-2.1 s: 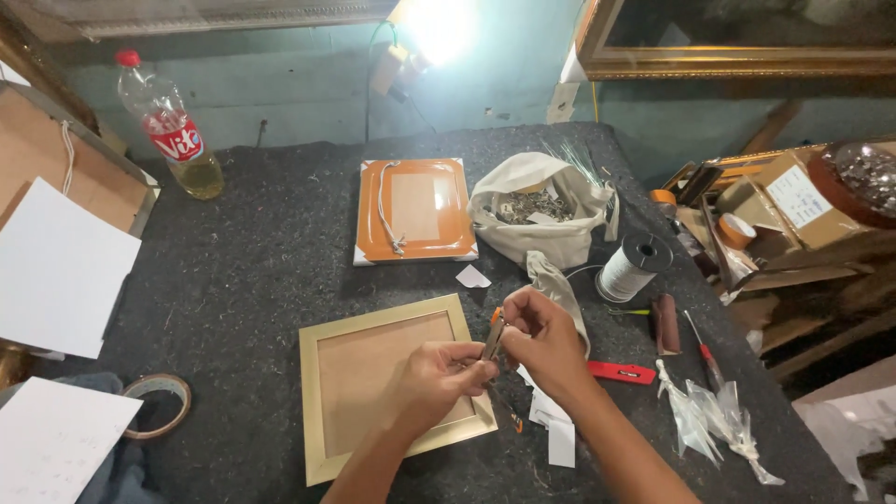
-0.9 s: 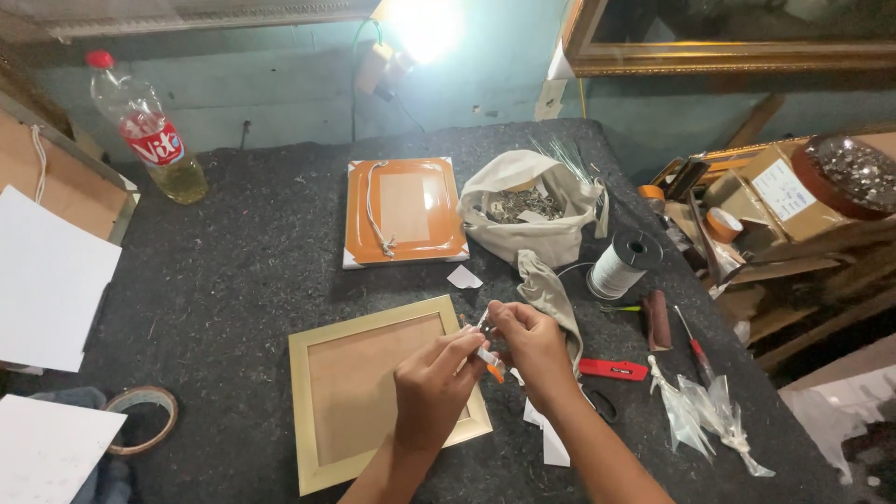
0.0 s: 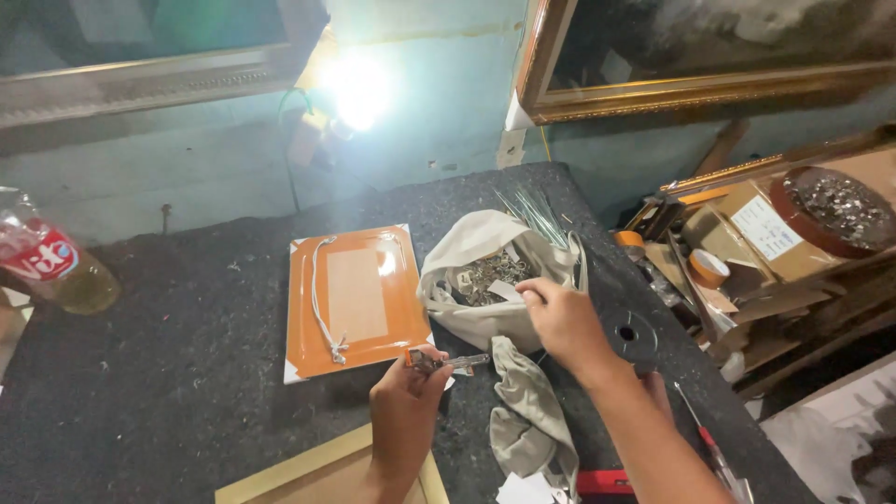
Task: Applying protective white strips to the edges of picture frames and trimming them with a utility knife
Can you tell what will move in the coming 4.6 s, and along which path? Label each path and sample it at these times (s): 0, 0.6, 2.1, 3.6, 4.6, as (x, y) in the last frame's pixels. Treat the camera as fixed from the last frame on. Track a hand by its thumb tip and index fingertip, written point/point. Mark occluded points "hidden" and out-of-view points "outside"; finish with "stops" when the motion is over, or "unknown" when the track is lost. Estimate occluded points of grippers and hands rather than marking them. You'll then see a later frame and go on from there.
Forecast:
metal stapler with orange tip: (442, 363) (444, 317) (632, 467) outside outside
knotted clear plastic bag: hidden hidden (748, 491) (641, 440) (641, 440)
left hand: (448, 368)/(442, 361) (451, 323)/(447, 315) (636, 478)/(634, 466) outside outside
right hand: (529, 294)/(518, 289) (530, 273)/(517, 270) outside/(750, 481) outside (563, 489)/(565, 470)

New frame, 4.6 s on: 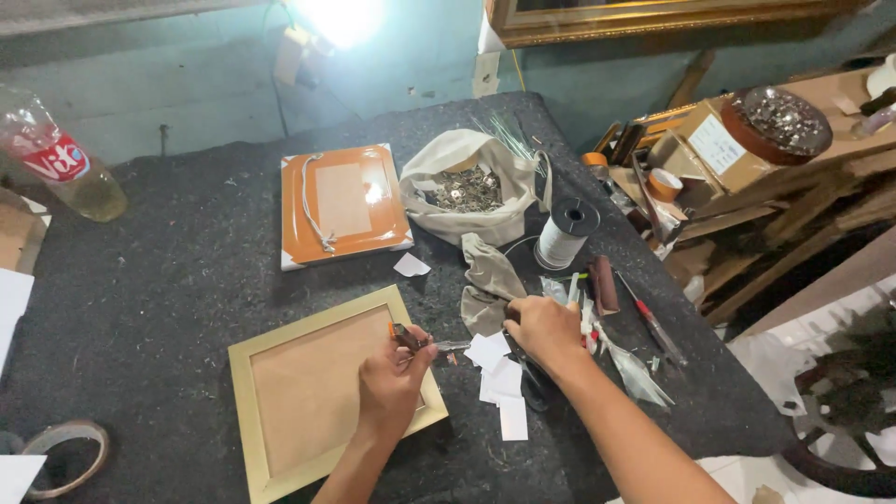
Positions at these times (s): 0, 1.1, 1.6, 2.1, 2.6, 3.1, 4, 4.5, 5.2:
metal stapler with orange tip: (423, 343) (406, 312) (397, 309) (401, 312) (394, 314) (385, 305) (386, 305) (381, 306) (406, 305)
left hand: (431, 347)/(427, 344) (430, 323)/(424, 311) (422, 319)/(412, 304) (423, 321)/(415, 305) (420, 321)/(414, 308) (417, 315)/(406, 303) (419, 316)/(411, 302) (418, 316)/(409, 303) (419, 326)/(407, 311)
right hand: (507, 323)/(510, 314) (449, 327)/(435, 290) (430, 340)/(422, 306) (444, 322)/(431, 308) (437, 322)/(424, 319) (426, 328)/(415, 307) (430, 315)/(417, 316) (422, 320)/(419, 316) (460, 319)/(452, 290)

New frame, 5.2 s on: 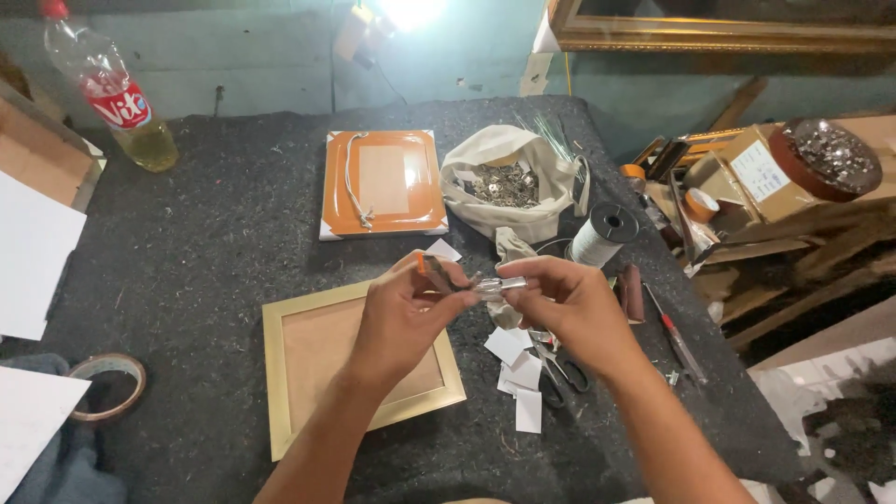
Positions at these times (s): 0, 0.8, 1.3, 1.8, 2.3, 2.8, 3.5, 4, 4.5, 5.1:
metal stapler with orange tip: (462, 280) (454, 278) (486, 312) (464, 259) (491, 248) (482, 294) (486, 321) (512, 347) (505, 368) (492, 381)
gold picture frame: (360, 363) (360, 363) (360, 363) (362, 348) (338, 324) (350, 315) (350, 354) (347, 388) (342, 413) (334, 433)
white paper corner protector: (444, 251) (444, 251) (444, 251) (438, 249) (448, 244) (451, 281) (470, 314) (477, 362) (477, 383) (475, 433)
left hand: (474, 301)/(463, 286) (464, 285)/(453, 278) (481, 350)/(470, 305) (382, 290)/(380, 268) (359, 266)/(366, 244) (390, 286)/(408, 268) (462, 324)/(432, 305) (464, 365)/(471, 346) (475, 370)/(478, 358) (452, 404)/(468, 402)
right hand: (512, 300)/(505, 272) (483, 308)/(474, 282) (476, 316)/(472, 292) (453, 272)/(459, 256) (465, 251)/(470, 241) (457, 289)/(461, 274) (468, 327)/(484, 290) (486, 361)/(502, 346) (484, 377)/(494, 369) (495, 400)/(477, 361)

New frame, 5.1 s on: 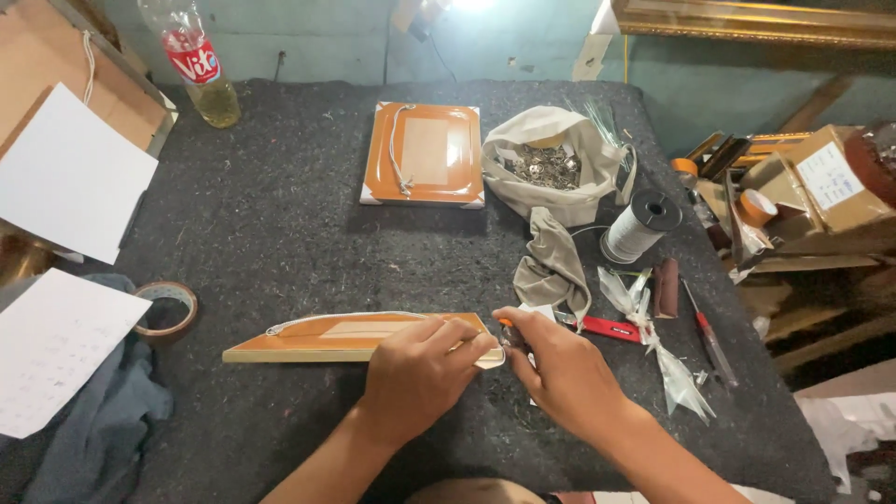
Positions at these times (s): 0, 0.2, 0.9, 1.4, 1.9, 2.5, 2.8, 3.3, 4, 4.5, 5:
metal stapler with orange tip: (512, 336) (505, 337) (512, 340) (539, 294) (534, 246) (524, 270) (518, 262) (548, 315) (473, 341) (502, 313) (559, 295)
gold picture frame: (361, 339) (359, 342) (353, 326) (369, 274) (374, 252) (384, 250) (391, 248) (369, 263) (349, 318) (365, 294) (421, 230)
white paper corner protector: (490, 358) (490, 363) (478, 350) (485, 277) (486, 257) (484, 246) (499, 248) (482, 287) (465, 360) (473, 313) (533, 288)
left hand: (471, 347)/(487, 346) (464, 351)/(482, 350) (474, 350)/(475, 339) (479, 286)/(463, 283) (482, 256)/(468, 249) (482, 245)/(478, 237) (494, 246)/(491, 222) (486, 291)/(478, 270) (459, 364)/(456, 348) (410, 307)/(385, 277) (425, 202)/(371, 184)
right hand: (513, 354)/(499, 316) (505, 368)/(495, 320) (504, 367)/(485, 321) (537, 266)/(535, 288) (497, 245)/(496, 243) (500, 260)/(504, 235) (496, 259)/(492, 234) (522, 252)/(503, 267) (467, 366)/(456, 332) (472, 321)/(474, 301) (544, 301)/(555, 294)

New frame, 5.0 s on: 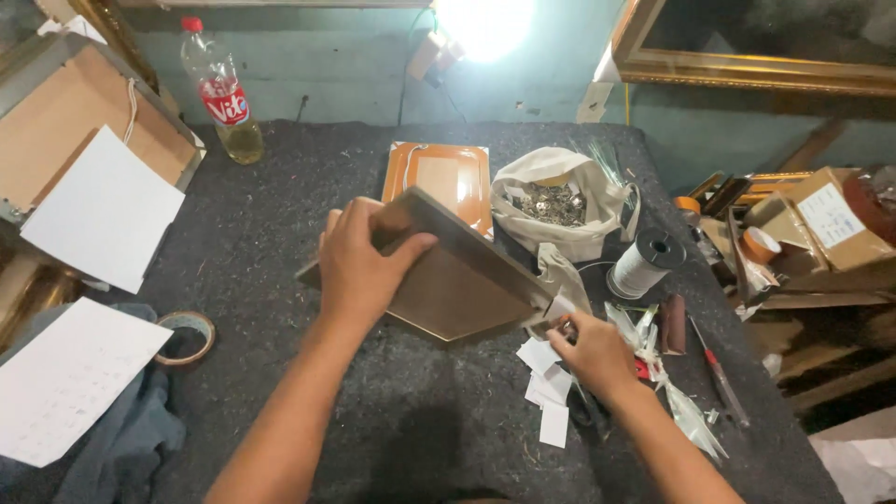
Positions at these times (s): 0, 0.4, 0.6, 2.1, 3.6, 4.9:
metal stapler with orange tip: (564, 330) (567, 340) (601, 297) (541, 287) (531, 377) (568, 291)
gold picture frame: (434, 269) (428, 274) (427, 268) (420, 265) (412, 355) (422, 267)
white paper corner protector: (539, 325) (493, 325) hidden hidden hidden hidden
white paper corner protector: (536, 353) (541, 334) (567, 270) (522, 247) (523, 398) (523, 251)
left hand: (438, 242)/(388, 225) (485, 273)/(474, 235) (497, 280)/(503, 233) (522, 257)/(536, 255) (509, 391)/(515, 381) (511, 268)/(505, 260)
right hand: (550, 335)/(560, 329) (552, 348)/(557, 331) (573, 288)/(579, 278) (512, 276)/(519, 254) (535, 398)/(521, 357) (519, 261)/(521, 263)

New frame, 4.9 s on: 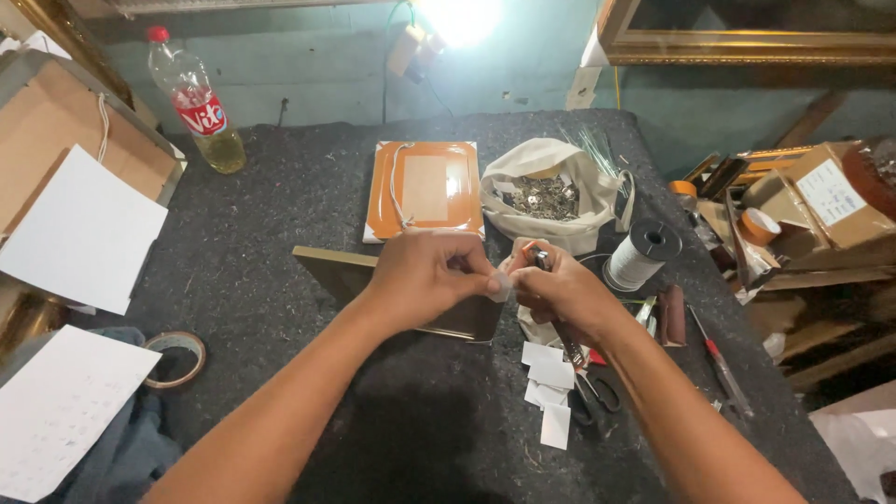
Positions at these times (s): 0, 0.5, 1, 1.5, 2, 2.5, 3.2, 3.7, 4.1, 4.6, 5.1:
metal stapler with orange tip: (557, 308) (541, 330) (577, 393) (518, 376) (515, 400) (527, 341) (581, 352) (575, 311) (573, 294) (552, 333) (555, 333)
gold picture frame: (402, 294) (412, 308) (401, 339) (392, 366) (390, 364) (395, 326) (403, 300) (419, 302) (421, 299) (423, 296) (412, 321)
white paper corner protector: (500, 286) (521, 307) (507, 357) (498, 404) (492, 413) (489, 340) (504, 341) (509, 345) (510, 342) (510, 343) hidden
white paper corner protector: (540, 356) hidden hidden hidden hidden hidden (563, 342) (535, 292) (524, 284) (533, 276) (528, 308)
left hand: (495, 290)/(489, 282) (504, 319)/(501, 284) (502, 364)/(507, 335) (500, 407)/(485, 389) (485, 417)/(481, 399) (389, 333)/(262, 320) (477, 298)/(449, 267) (516, 323)/(525, 279) (528, 288)/(521, 279) (537, 281)/(515, 272) (542, 314)/(538, 285)
right hand: (505, 278)/(508, 279) (515, 312)/(509, 286) (545, 362)/(519, 325) (497, 419)/(500, 360) (489, 414)/(488, 381) (501, 355)/(501, 331) (566, 368)/(569, 349) (534, 308)/(554, 279) (527, 298)/(553, 265) (533, 323)/(557, 285) (536, 320)/(535, 302)

